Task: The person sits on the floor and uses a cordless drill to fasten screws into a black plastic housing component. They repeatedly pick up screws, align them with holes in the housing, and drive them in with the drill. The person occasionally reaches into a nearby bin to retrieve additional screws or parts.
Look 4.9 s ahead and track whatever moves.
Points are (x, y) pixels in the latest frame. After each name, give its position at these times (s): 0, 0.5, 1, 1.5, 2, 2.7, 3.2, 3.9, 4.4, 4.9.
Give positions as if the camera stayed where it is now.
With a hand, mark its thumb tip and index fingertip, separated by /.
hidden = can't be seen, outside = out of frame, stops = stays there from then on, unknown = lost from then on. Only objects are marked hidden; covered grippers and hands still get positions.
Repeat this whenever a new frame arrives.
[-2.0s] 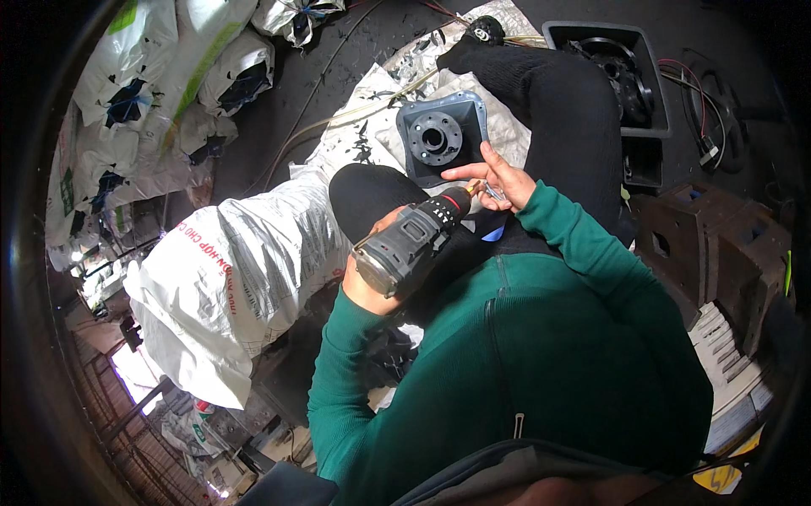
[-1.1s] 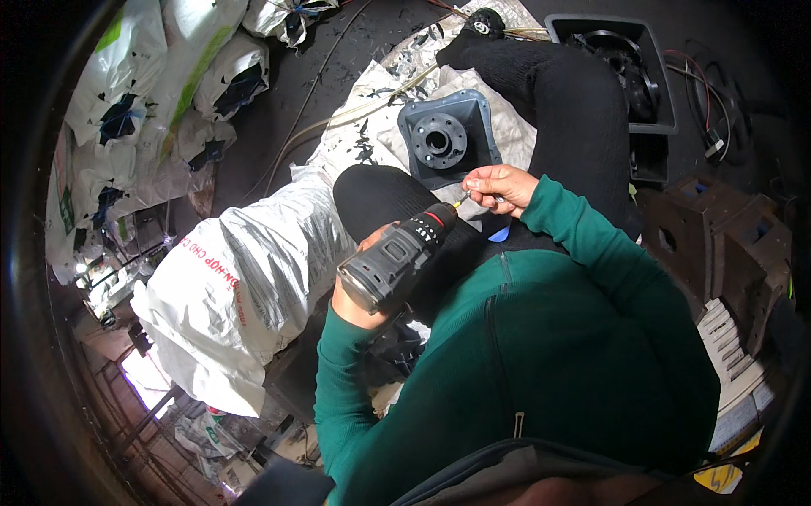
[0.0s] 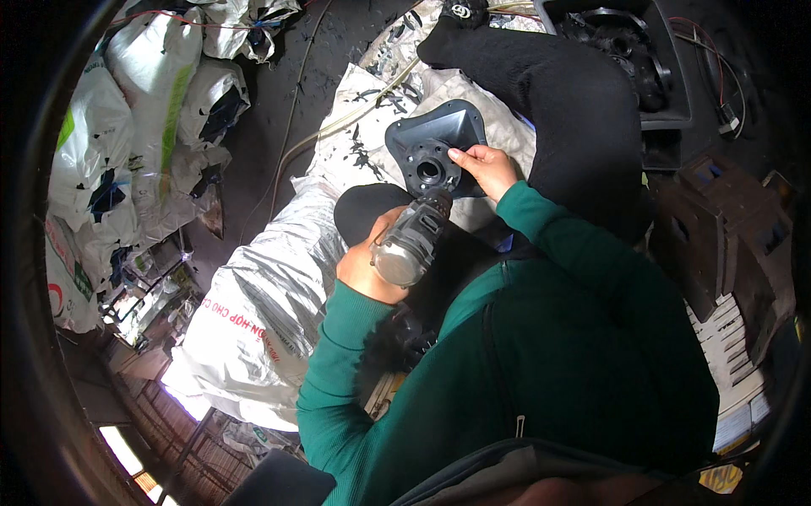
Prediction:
grey cordless drill: (412, 239) (415, 243) (414, 241) (405, 236) (429, 246) (401, 257) (394, 263) (380, 192) (383, 201) (386, 207)
left hand: (413, 262)/(406, 215) (419, 254)/(411, 210) (418, 250)/(411, 205) (420, 273)/(408, 237) (437, 305)/(428, 276) (412, 314)/(404, 289) (406, 315)/(395, 282) (385, 229)/(382, 196) (378, 233)/(375, 191) (397, 217)/(391, 174)
right hand: (450, 154)/(458, 167) (450, 156)/(463, 174) (447, 153)/(463, 173) (451, 146)/(459, 159) (488, 165)/(449, 192) (472, 207)/(454, 204) (466, 220)/(454, 211) (449, 150)/(452, 152) (449, 159)/(450, 159) (448, 162)/(449, 163)

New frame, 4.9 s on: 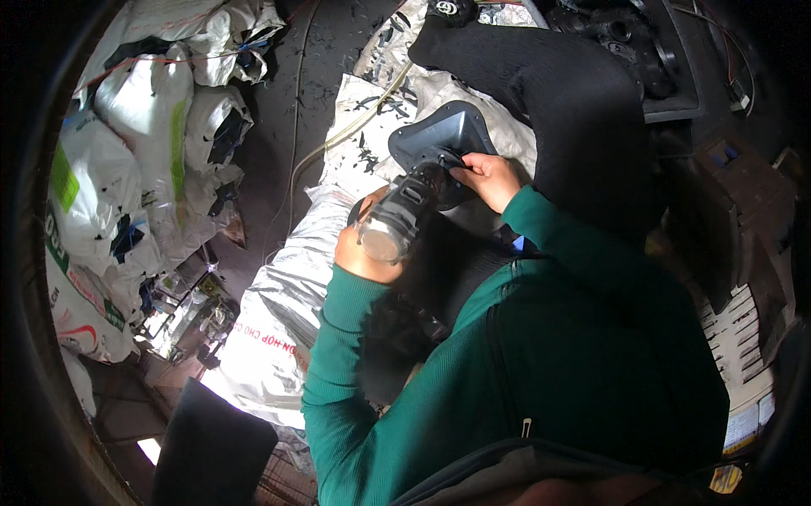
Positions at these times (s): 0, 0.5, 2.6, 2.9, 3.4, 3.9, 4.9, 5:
grey cordless drill: (399, 215) (461, 269) (474, 254) (474, 254) (474, 254) (490, 258) (452, 267) (449, 268)
black plastic horn housing: hidden hidden hidden (281, 391) (463, 169) (455, 178) (450, 191) (450, 191)
round black flange with holes: hidden hidden outside (515, 5) (485, 163) (451, 178) (446, 199) (446, 199)
left hand: (404, 240)/(394, 200) (461, 322)/(449, 285) (293, 360)/(298, 356) (281, 395)/(277, 390) (463, 173)/(449, 166) (459, 335)/(444, 309) (456, 338)/(431, 315) (454, 339)/(431, 316)
right hand: (452, 172)/(453, 172) (452, 140)/(462, 146) outside outside (516, 190)/(496, 150) (486, 191)/(455, 181) (487, 186)/(448, 200) (485, 186)/(447, 200)

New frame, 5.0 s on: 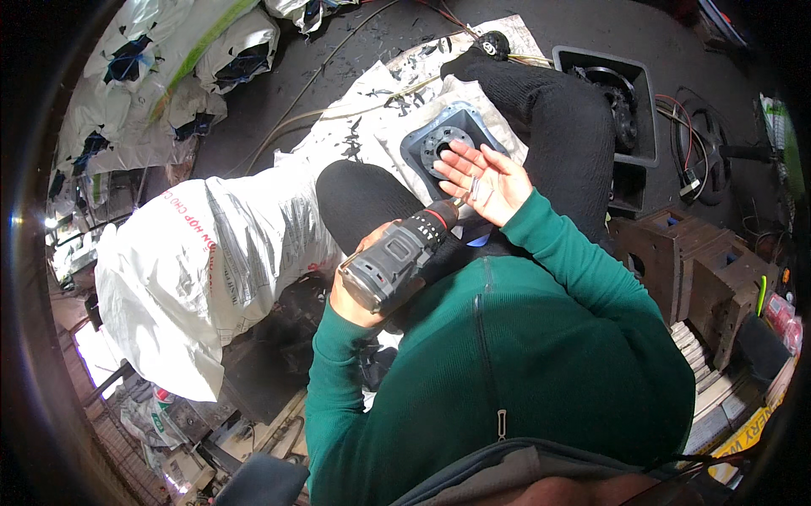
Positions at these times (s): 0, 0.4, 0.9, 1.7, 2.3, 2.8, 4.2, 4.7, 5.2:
grey cordless drill: (397, 256) (376, 243) (384, 256) (384, 250) (363, 212) (339, 200) (330, 195) (360, 209) (347, 191)
handful of silver screws: (479, 191) (479, 210) (477, 208) (483, 213) hidden hidden hidden hidden hidden
left hand: (414, 281)/(405, 236) (394, 273)/(387, 230) (400, 277)/(389, 225) (390, 253)/(389, 207) (368, 221)/(369, 189) (365, 210)/(364, 186) (363, 200)/(366, 178) (384, 207)/(376, 177) (382, 197)/(372, 168)
right hand: (487, 147)/(453, 145) (459, 179)/(439, 180) (462, 176)/(449, 175) (465, 177)/(455, 180) (460, 152)/(462, 155) (451, 149)/(453, 151) (449, 157)/(454, 158) (461, 161)/(469, 162) (461, 155)/(471, 153)

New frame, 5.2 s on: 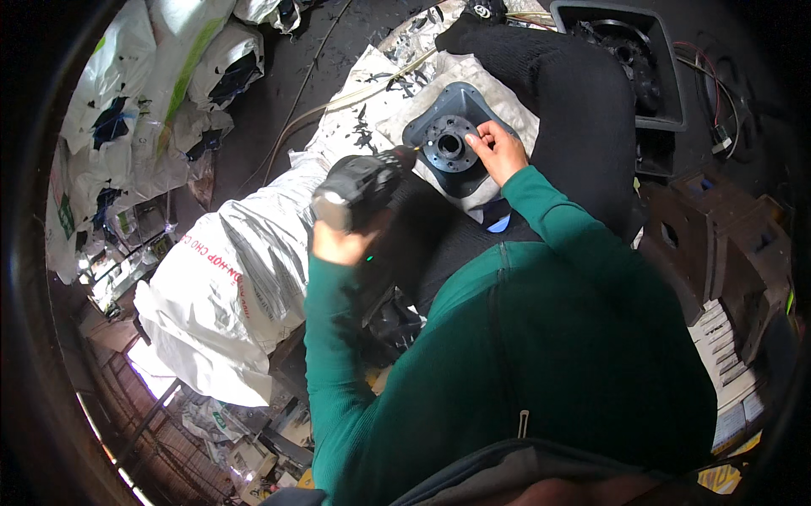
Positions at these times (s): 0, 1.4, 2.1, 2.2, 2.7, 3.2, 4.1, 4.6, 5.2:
grey cordless drill: (361, 188) (392, 274) (399, 268) (398, 268) (392, 227) (428, 205) (404, 219) (426, 268) (422, 267)
handful of silver screws: hidden (505, 221) (498, 211) (497, 212) hidden hidden hidden (506, 191) (496, 190)
left hand: (385, 210)/(370, 180) (405, 287)/(404, 255) (403, 284)/(399, 241) (401, 284)/(397, 244) (390, 253)/(390, 219) (406, 228)/(419, 173) (410, 249)/(404, 209) (433, 279)/(435, 244) (425, 275)/(429, 245)
right hand: (468, 140)/(479, 134) (477, 195)/(467, 194) (467, 190)/(461, 192) (465, 190)/(459, 192) (484, 144)/(488, 149) (469, 144)/(472, 150) (469, 142)/(475, 145) (512, 148)/(478, 149) (489, 173)/(476, 140)

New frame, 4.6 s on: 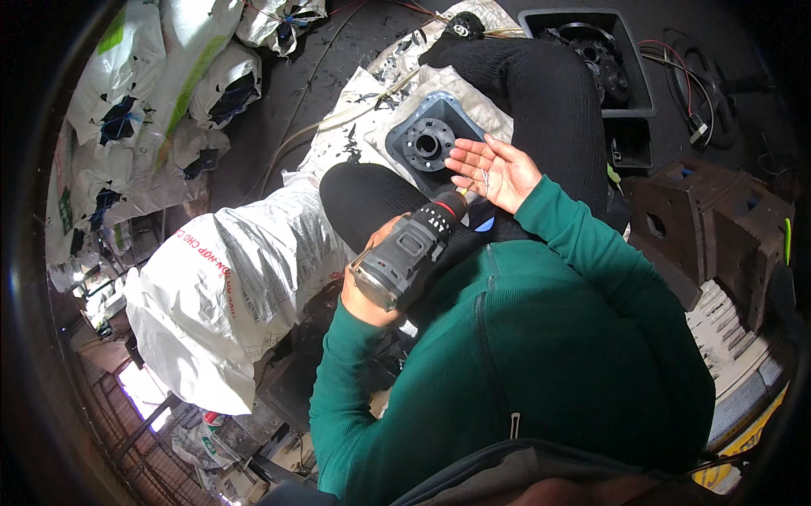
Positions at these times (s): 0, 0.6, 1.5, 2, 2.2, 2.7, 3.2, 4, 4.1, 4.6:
grey cordless drill: (408, 250) (403, 250) (404, 248) (390, 211) (392, 204) (399, 207) (398, 188) (407, 247) (406, 245) (414, 247)
round black flange with holes: (428, 144) (428, 144) (428, 144) (426, 152) (424, 155) (423, 162) (422, 153) (430, 142) stops
handful of silver screws: (485, 182) (475, 181) (468, 172) hidden hidden hidden hidden (467, 182) stops
left hand: (416, 264)/(416, 225) (408, 260)/(409, 226) (406, 256)/(401, 210) (397, 218)/(394, 177) (392, 217)/(395, 177) (408, 195)/(408, 153) (404, 209)/(398, 173) (413, 258)/(414, 223) (412, 257)/(412, 223) (413, 257)/(405, 205)
right hand: (487, 140)/(456, 144) (467, 164)/(454, 136) (460, 150)/(445, 141) (456, 145)/(455, 154) (448, 165)/(451, 172) (438, 176)/(442, 181) (438, 171)/(441, 175) (463, 156)/(444, 153) (460, 156)/(443, 153) (455, 152)/(436, 154)

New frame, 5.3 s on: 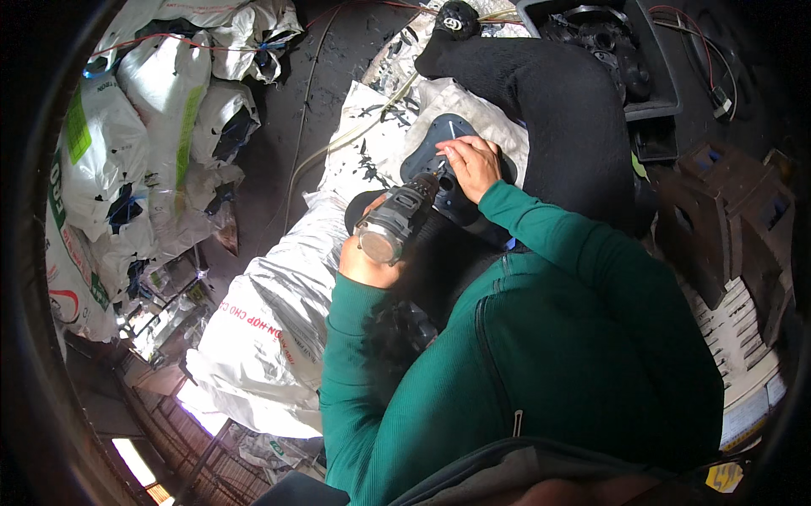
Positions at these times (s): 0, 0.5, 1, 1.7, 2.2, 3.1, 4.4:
grey cordless drill: (398, 219) (409, 222) (409, 240) (456, 292) stops
black plastic horn housing: (455, 167) (453, 162) (452, 166) (377, 324) hidden hidden hidden
left hand: (400, 252)/(392, 213) (407, 232)/(401, 190) (415, 272)/(399, 237) (447, 375)/(428, 367) (243, 318)/(234, 315) (449, 171)/(435, 166) (415, 285)/(416, 276)
right hand: (449, 151)/(443, 147) (449, 155)/(440, 153) (448, 149)/(450, 144) (395, 312)/(384, 310) (381, 309)/(365, 307) (631, 59)/(637, 57) (641, 142)/(641, 136)

